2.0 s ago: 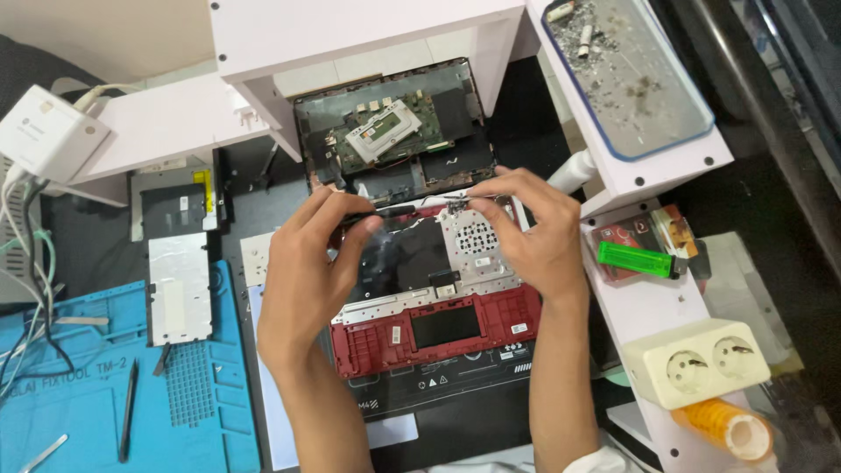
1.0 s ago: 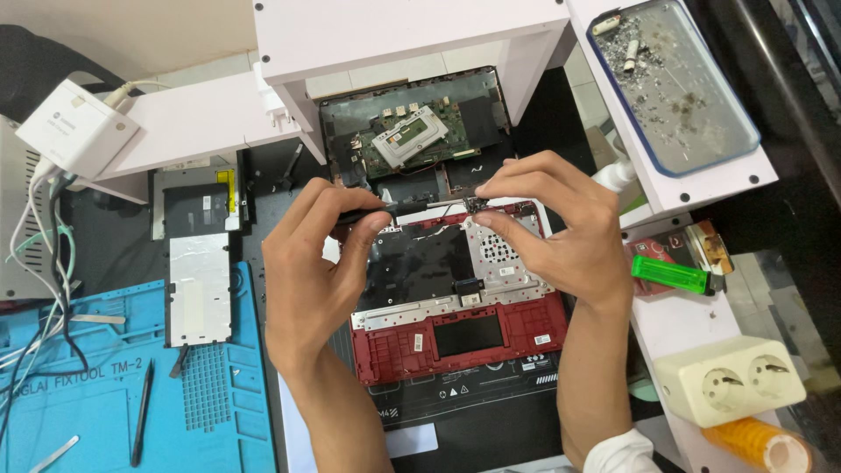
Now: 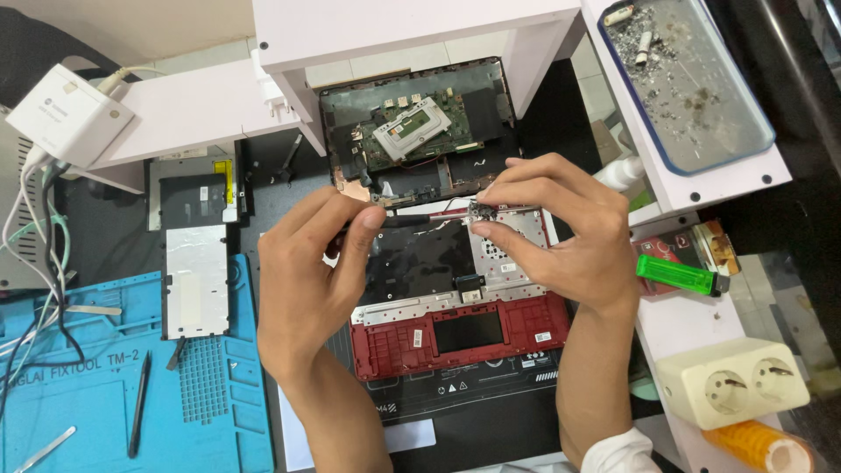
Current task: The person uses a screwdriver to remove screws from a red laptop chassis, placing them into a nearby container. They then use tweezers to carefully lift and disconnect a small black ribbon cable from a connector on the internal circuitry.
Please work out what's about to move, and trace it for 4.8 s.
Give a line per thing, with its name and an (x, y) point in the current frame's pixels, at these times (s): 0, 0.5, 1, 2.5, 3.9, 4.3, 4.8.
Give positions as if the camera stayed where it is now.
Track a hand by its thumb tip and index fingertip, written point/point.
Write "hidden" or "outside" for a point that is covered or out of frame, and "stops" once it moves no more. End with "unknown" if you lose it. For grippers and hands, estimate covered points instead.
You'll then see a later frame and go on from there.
black-handled screwdriver: (407, 221) (411, 226) (413, 233) (413, 232) (417, 228) (417, 223) (384, 217)
left hand: (379, 209)/(371, 212) (378, 215)/(370, 237) (385, 230)/(372, 245) (391, 237)/(378, 244) (403, 235)/(385, 234) (401, 232)/(383, 231) (368, 230)/(352, 223)
right hand: (474, 222)/(489, 193) (477, 225)/(497, 187) (482, 220)/(499, 188) (481, 223)/(489, 202) (486, 216)/(487, 201) (486, 210)/(489, 198) (531, 177)/(535, 165)

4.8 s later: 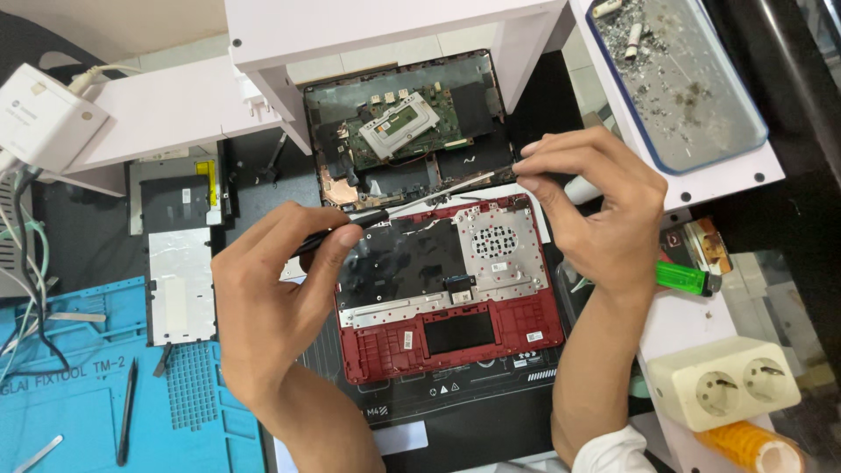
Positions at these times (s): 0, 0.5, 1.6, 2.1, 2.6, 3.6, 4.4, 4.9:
left hand: (357, 232)/(340, 225) (360, 227)/(343, 219) (340, 228)/(325, 220) (341, 224)/(328, 217) (345, 231)/(330, 222) (360, 236)/(343, 228) stops
right hand: (525, 174)/(528, 162) (520, 171)/(524, 158) (513, 181)/(520, 163) (508, 185)/(514, 168) (506, 183)/(509, 166) (469, 217)/(466, 198) (466, 220)/(474, 199) (457, 226)/(475, 201)

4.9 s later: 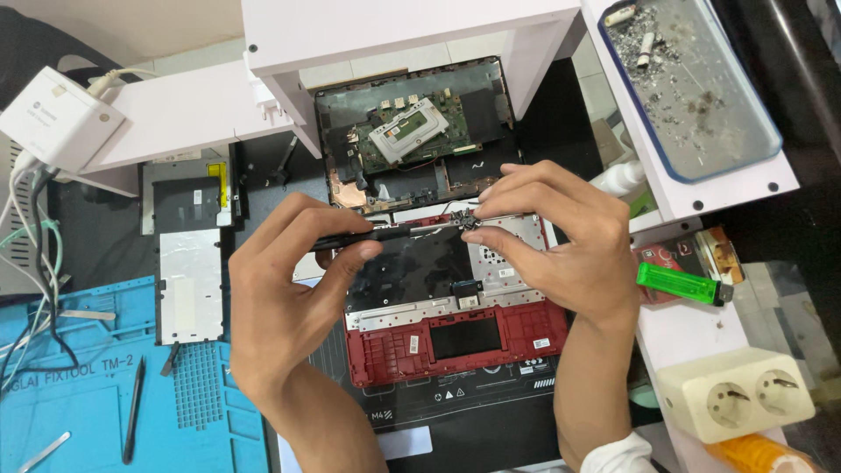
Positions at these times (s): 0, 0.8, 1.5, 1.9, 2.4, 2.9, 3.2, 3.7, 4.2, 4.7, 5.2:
black-handled screwdriver: (393, 233) (393, 235) (390, 231) (393, 234) (393, 233) (392, 235) (390, 228) (397, 224) (386, 216) (354, 221) (370, 226)
left hand: (377, 239)/(359, 221) (380, 249)/(362, 215) (370, 239)/(362, 213) (369, 248)/(365, 220) (369, 246)/(357, 221) (381, 251)/(356, 217) (375, 238)/(353, 212) (383, 233)/(361, 207) (365, 232)/(343, 210) (335, 227)/(315, 216) (349, 234)/(336, 213)
right hand: (468, 229)/(488, 204) (482, 231)/(492, 214) (469, 244)/(481, 218) (470, 243)/(487, 210) (477, 236)/(487, 211) (484, 227)/(494, 214) (475, 238)/(497, 212) (473, 214)/(489, 201) (503, 209)/(525, 198) (529, 180)/(546, 181) (552, 189)/(571, 154)

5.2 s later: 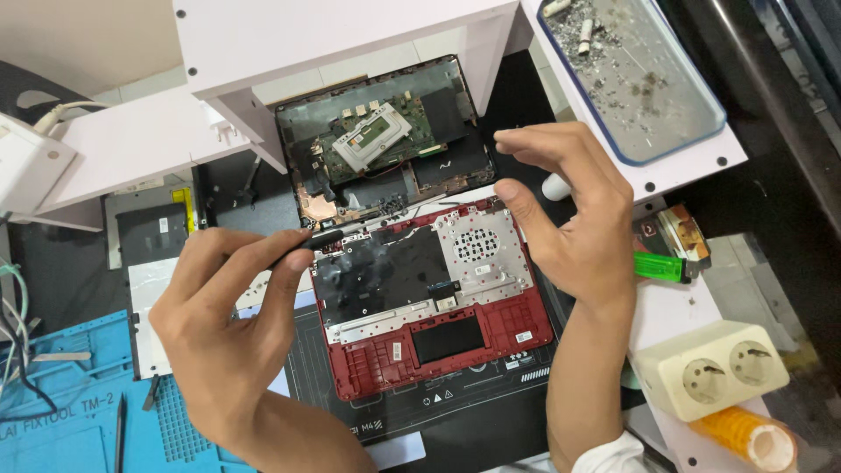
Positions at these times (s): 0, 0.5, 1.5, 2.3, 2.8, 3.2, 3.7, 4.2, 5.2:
black-handled screwdriver: (327, 238) (449, 199) hidden hidden (385, 219) (302, 247) (304, 262) (170, 337) (164, 324)
left hand: (306, 247)/(289, 227) (446, 207)/(436, 199) (500, 192)/(502, 178) (487, 196)/(500, 174) (366, 229)/(358, 215) (282, 251)/(273, 239) (285, 278)/(281, 267) (151, 344)/(142, 334) (143, 328)/(137, 324)
right hand: (504, 184)/(517, 148) (471, 271)/(472, 250) (469, 276)/(471, 248) (472, 273)/(473, 250) (480, 242)/(487, 215) (434, 211)/(441, 202) (364, 241)/(383, 225) (368, 247)/(359, 211) (420, 222)/(409, 182)

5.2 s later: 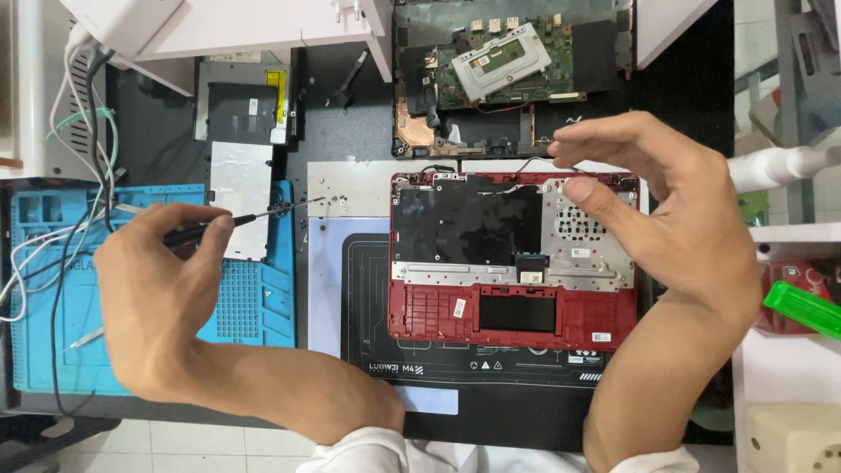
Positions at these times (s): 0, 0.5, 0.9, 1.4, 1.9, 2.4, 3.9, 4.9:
black-handled screwdriver: (242, 219) (247, 232) (245, 234) (240, 226) (249, 231) (250, 224) (385, 221) (349, 199)
left hand: (223, 219)/(216, 212) (226, 231)/(219, 221) (224, 233)/(219, 226) (217, 225)/(210, 216) (227, 237)/(221, 230) (228, 230)/(216, 221) (346, 223)/(348, 201) (337, 197)/(324, 190)
right hand: (565, 189)/(569, 135) (566, 195)/(568, 138) (563, 190)/(565, 136) (552, 193)/(554, 140) (557, 198)/(561, 142) (560, 197)/(568, 140) (537, 217)/(549, 192) (461, 211)/(458, 166)

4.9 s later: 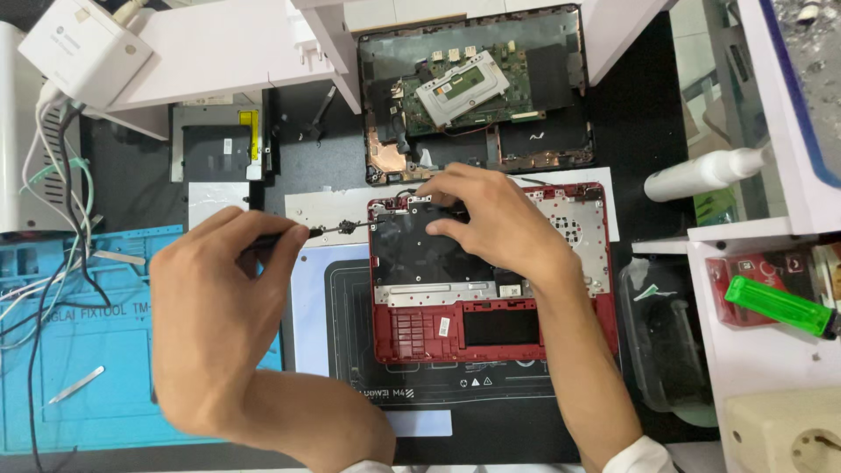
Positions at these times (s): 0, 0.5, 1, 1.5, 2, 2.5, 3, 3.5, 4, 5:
black-handled screwdriver: (314, 233) (333, 216) (339, 209) (386, 197) (391, 197) (381, 200) (370, 203) (299, 232) (245, 252) (232, 259)
left hand: (302, 232)/(290, 225) (321, 212)/(309, 211) (352, 205)/(322, 200) (348, 207)/(364, 183) (353, 208)/(368, 186) (360, 212)/(369, 181) (333, 212)/(344, 193) (282, 225)/(267, 226) (226, 260)/(216, 256) (216, 258)/(204, 258)
right hand: (428, 232)/(422, 190) (420, 241)/(411, 213) (418, 243)/(409, 211) (418, 242)/(410, 213) (419, 240)/(411, 212) (416, 239)/(411, 214) (414, 239)/(408, 212) (391, 224)/(394, 212) (372, 234)/(369, 227) (353, 244)/(344, 217)

